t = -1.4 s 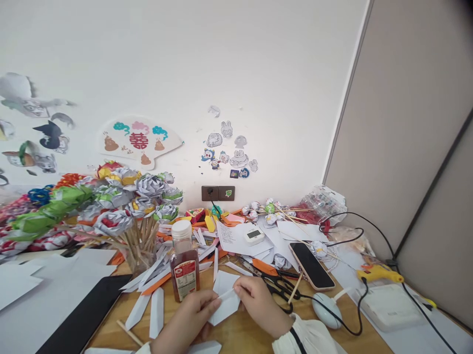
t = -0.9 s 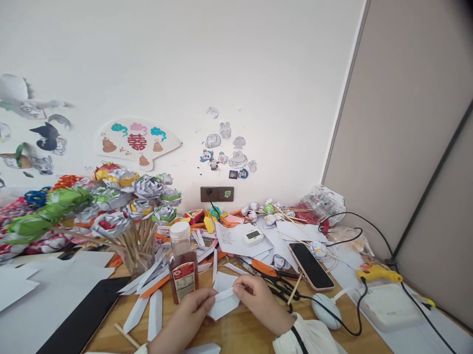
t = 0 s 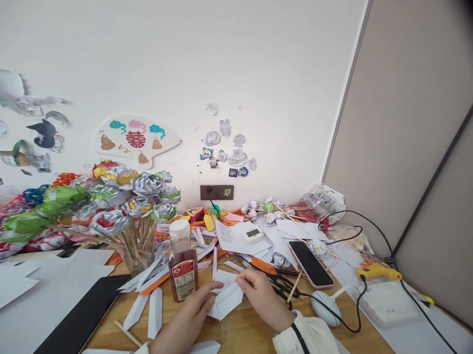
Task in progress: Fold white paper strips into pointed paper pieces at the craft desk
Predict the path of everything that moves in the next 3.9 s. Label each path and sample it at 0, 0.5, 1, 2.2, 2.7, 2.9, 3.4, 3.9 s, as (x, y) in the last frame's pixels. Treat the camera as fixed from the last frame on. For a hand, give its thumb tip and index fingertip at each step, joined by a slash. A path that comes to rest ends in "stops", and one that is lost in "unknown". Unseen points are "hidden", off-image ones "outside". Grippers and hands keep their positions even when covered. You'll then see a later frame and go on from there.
left hand: (214, 297)/(223, 287) (215, 293)/(223, 287) (216, 297)/(224, 292) (222, 301)/(217, 300) (222, 301)/(216, 300) (222, 298)/(214, 302) (221, 294)/(219, 290) (226, 300)/(221, 303)

